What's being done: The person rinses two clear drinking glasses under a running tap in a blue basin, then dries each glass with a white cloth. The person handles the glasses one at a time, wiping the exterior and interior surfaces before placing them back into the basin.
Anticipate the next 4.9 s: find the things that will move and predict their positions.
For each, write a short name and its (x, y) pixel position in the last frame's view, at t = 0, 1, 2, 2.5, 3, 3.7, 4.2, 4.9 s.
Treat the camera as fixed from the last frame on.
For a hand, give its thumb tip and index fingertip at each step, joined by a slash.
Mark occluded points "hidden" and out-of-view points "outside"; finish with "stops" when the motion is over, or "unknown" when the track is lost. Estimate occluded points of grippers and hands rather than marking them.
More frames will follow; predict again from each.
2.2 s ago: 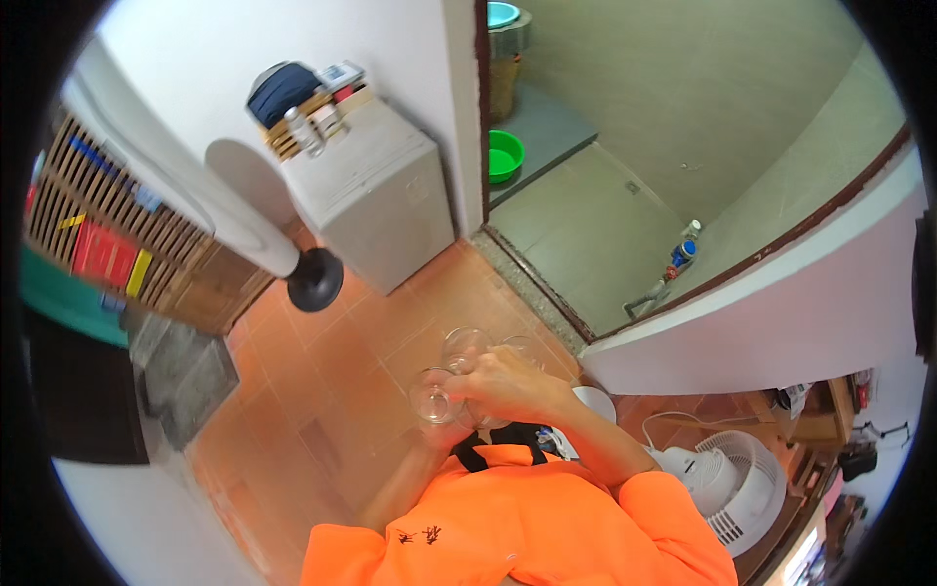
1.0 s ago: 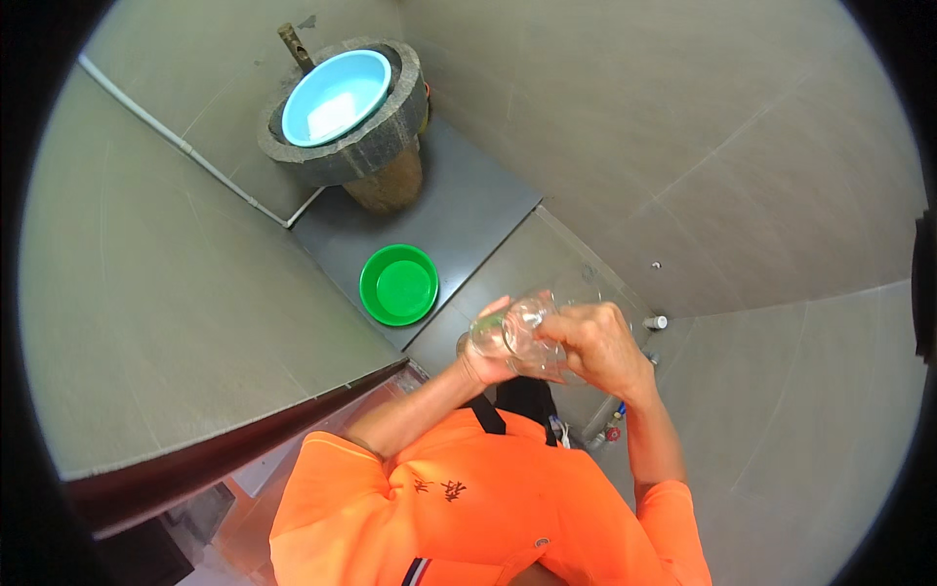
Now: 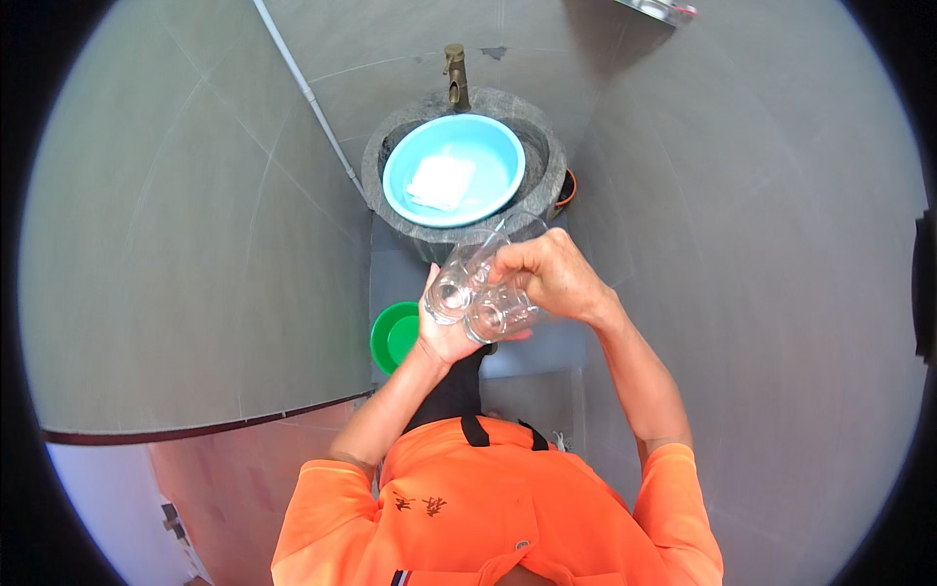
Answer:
clear drinking glass: (460, 281) (437, 183) (435, 185) (432, 192) (432, 193) (431, 173) (423, 175) (424, 181)
clear drinking glass: (505, 300) (464, 196) (469, 192) (473, 199) (480, 206) (476, 207) (478, 211) (497, 149)
clear drinking glass: (495, 256) (451, 166) (451, 166) hidden hidden (458, 160) stops
left hand: (435, 260)/(499, 254) (412, 183)/(438, 201) (437, 199)/(415, 203) (453, 195)/(442, 175) (450, 196)/(440, 176) (439, 189)/(415, 169) stops
right hand: (517, 275)/(500, 270) (464, 177)/(460, 175) (469, 178)/(462, 180) (478, 183)/(474, 173) (483, 191)/(483, 182) (483, 199)/(472, 186) (484, 204)/(479, 197) (508, 140)/(503, 140)

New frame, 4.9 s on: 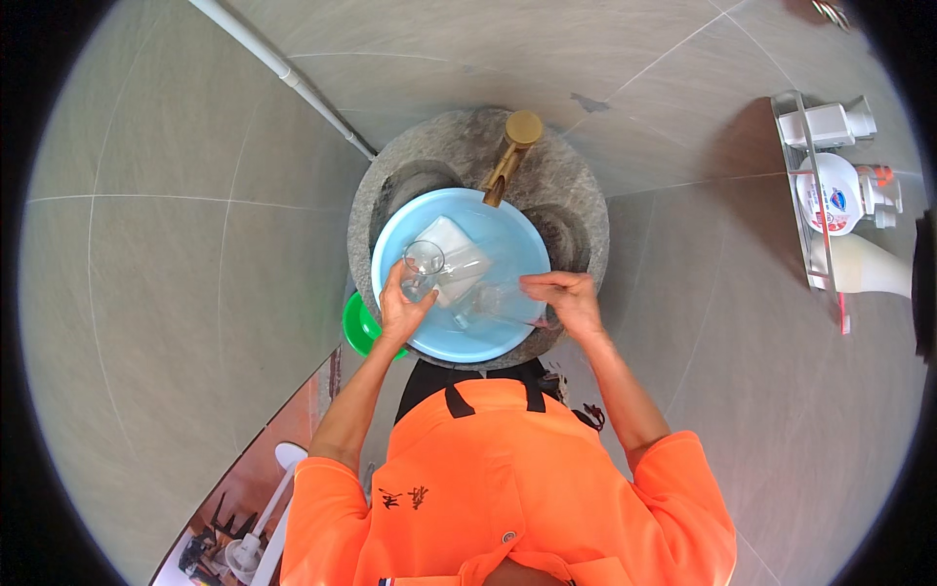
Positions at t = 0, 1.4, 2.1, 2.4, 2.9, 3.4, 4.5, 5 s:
clear drinking glass: (420, 270) (430, 281) (452, 246) (466, 231) (473, 234) (474, 233) (476, 246) (460, 291)
clear drinking glass: (512, 305) (560, 238) stops
left hand: (434, 293)/(410, 259) (448, 303)/(422, 271) (460, 267)/(440, 228) (467, 257)/(451, 217) (470, 258)/(457, 217) (471, 259)/(456, 219) (475, 284)/(471, 246) (456, 251)/(475, 275)
right hand: (531, 290)/(527, 280) (570, 230)/(566, 223) (584, 219)/(589, 201) (510, 179)/(495, 177) (515, 164)/(491, 159) (523, 173)/(506, 168) (501, 227)/(494, 219) (467, 236)/(466, 242)

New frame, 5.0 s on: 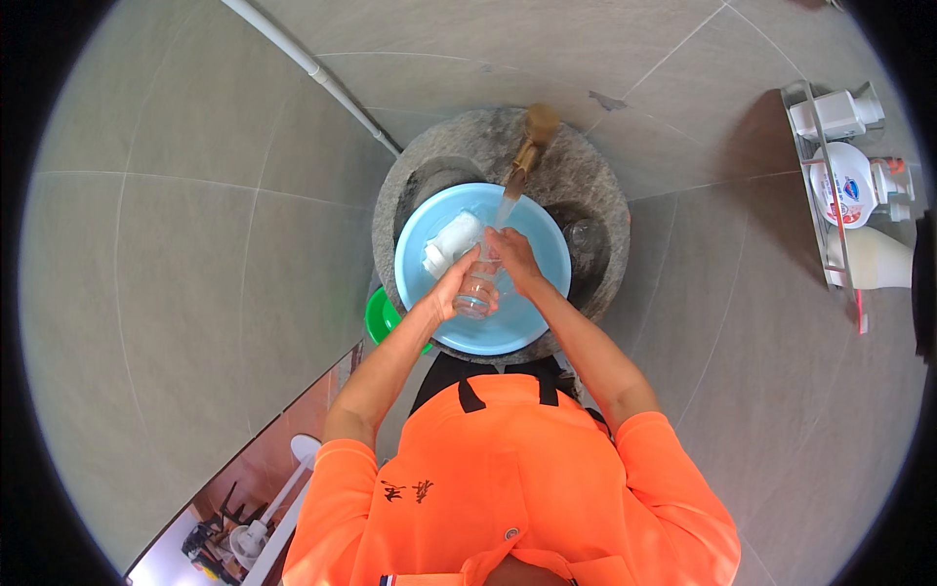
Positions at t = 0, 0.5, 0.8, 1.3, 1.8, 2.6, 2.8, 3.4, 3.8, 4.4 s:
clear drinking glass: (479, 286) (487, 272) (486, 244) (485, 237) (492, 251) (453, 331) (451, 310) (448, 312) (459, 331) (424, 306)
clear drinking glass: (586, 239) (586, 239) (586, 239) (586, 239) (586, 239) (586, 239) (586, 239) (580, 235) (580, 237) (596, 261)
left hand: (476, 245)/(495, 271) (483, 230)/(499, 251) (496, 237)/(485, 217) (498, 267)/(486, 219) (498, 277)/(492, 242) (458, 305)/(471, 314) (460, 316)/(457, 295) (462, 330)/(449, 287) (476, 327)/(458, 284) (457, 320)/(432, 283)
right hand: (487, 231)/(486, 238) (500, 218)/(497, 216) (503, 209)/(501, 195) (503, 231)/(500, 202) (508, 241)/(505, 224) (510, 300)/(505, 299) (577, 279)/(579, 267) (569, 253)/(594, 212) (571, 251)/(584, 215) (599, 263)/(610, 233)

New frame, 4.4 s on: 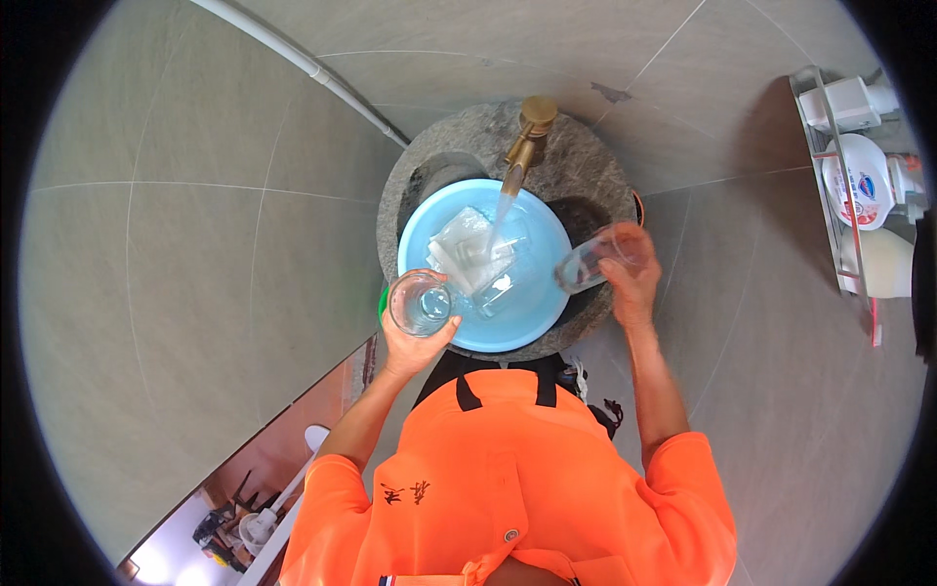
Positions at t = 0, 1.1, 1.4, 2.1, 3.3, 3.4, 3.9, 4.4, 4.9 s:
clear drinking glass: (422, 303) (409, 304) (411, 302) (407, 295) (465, 312) (465, 312) (473, 311) (459, 320) (457, 307)
clear drinking glass: (597, 259) (504, 227) (505, 229) (495, 263) (540, 324) (540, 326) (543, 337) (609, 304) (624, 255)
left hand: (455, 317)/(429, 280) (438, 324)/(409, 285) (440, 324)/(411, 283) (436, 314)/(407, 277) (478, 318)/(471, 299) (480, 316)/(473, 300) (477, 274)/(492, 290) (458, 283)/(487, 298) (450, 297)/(473, 293)
right hand: (601, 261)/(614, 230) (489, 226)/(509, 202) (489, 229)/(510, 205) (486, 263)/(499, 235) (506, 311)/(522, 304) (506, 312)/(522, 307) (501, 294)/(513, 326) (615, 256)/(598, 274) (624, 245)/(641, 221)

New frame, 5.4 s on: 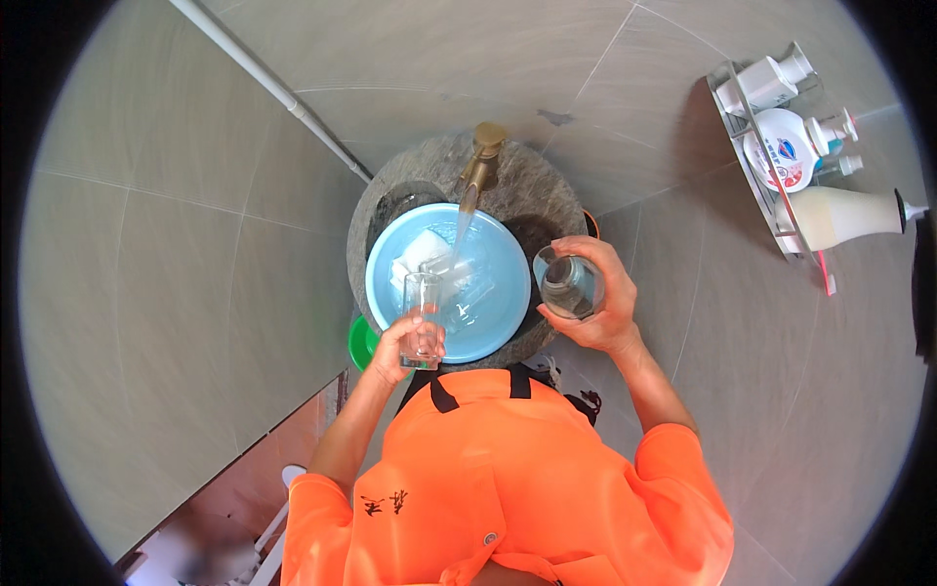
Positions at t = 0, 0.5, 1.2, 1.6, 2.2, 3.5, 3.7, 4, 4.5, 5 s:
clear drinking glass: (422, 319) (416, 324) (395, 338) (394, 338) (393, 336) (388, 337) (385, 338) (391, 338) (415, 296) (424, 294)
clear drinking glass: (570, 283) (569, 250) (548, 245) stops
left hand: (416, 317)/(434, 310) (415, 326)/(427, 302) (399, 343)/(393, 312) (398, 345)/(391, 315) (399, 344)/(392, 310) (392, 343)/(386, 312) (389, 345)/(384, 313) (394, 343)/(389, 316) (419, 296)/(415, 282) (427, 282)/(426, 272)
right hand: (548, 299)/(571, 247) (550, 270)/(573, 219) (538, 258)/(550, 221) (537, 258)/(546, 224) (536, 262)/(547, 224) (464, 183)/(458, 199) (456, 229)/(456, 230) (449, 284)/(434, 265) (462, 282)/(441, 276) (463, 289)/(444, 285)

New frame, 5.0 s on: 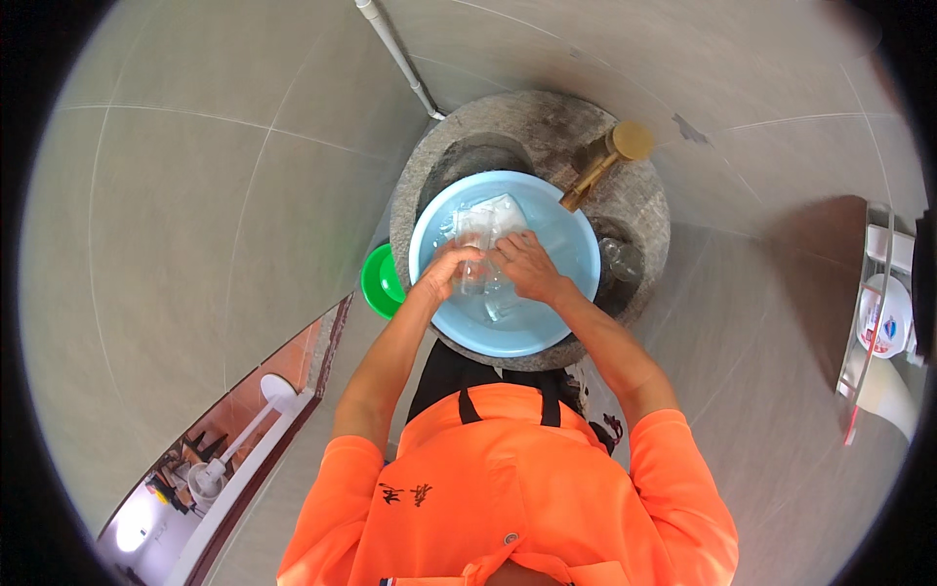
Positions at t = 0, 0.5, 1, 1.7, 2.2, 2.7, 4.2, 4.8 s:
clear drinking glass: (470, 264) (450, 274) (463, 281) (449, 296) (453, 304) (461, 299) (436, 347) (434, 342)
white cloth: (490, 224) (468, 239) (466, 247) (486, 257) (528, 258) (514, 279) (472, 342) (486, 330)
left hand: (479, 254)/(478, 236) (461, 292)/(458, 249) (473, 300)/(470, 259) (457, 318)/(464, 270) (458, 327)/(462, 280) (461, 335)/(467, 277) (445, 364)/(471, 333) (444, 356)/(475, 327)
right hand: (515, 269)/(496, 259) (515, 273)/(494, 257) (478, 267)/(477, 236) (500, 247)/(495, 242) (560, 253)/(540, 239) (533, 260)/(514, 252) (501, 332)/(476, 333) (513, 349)/(498, 296)

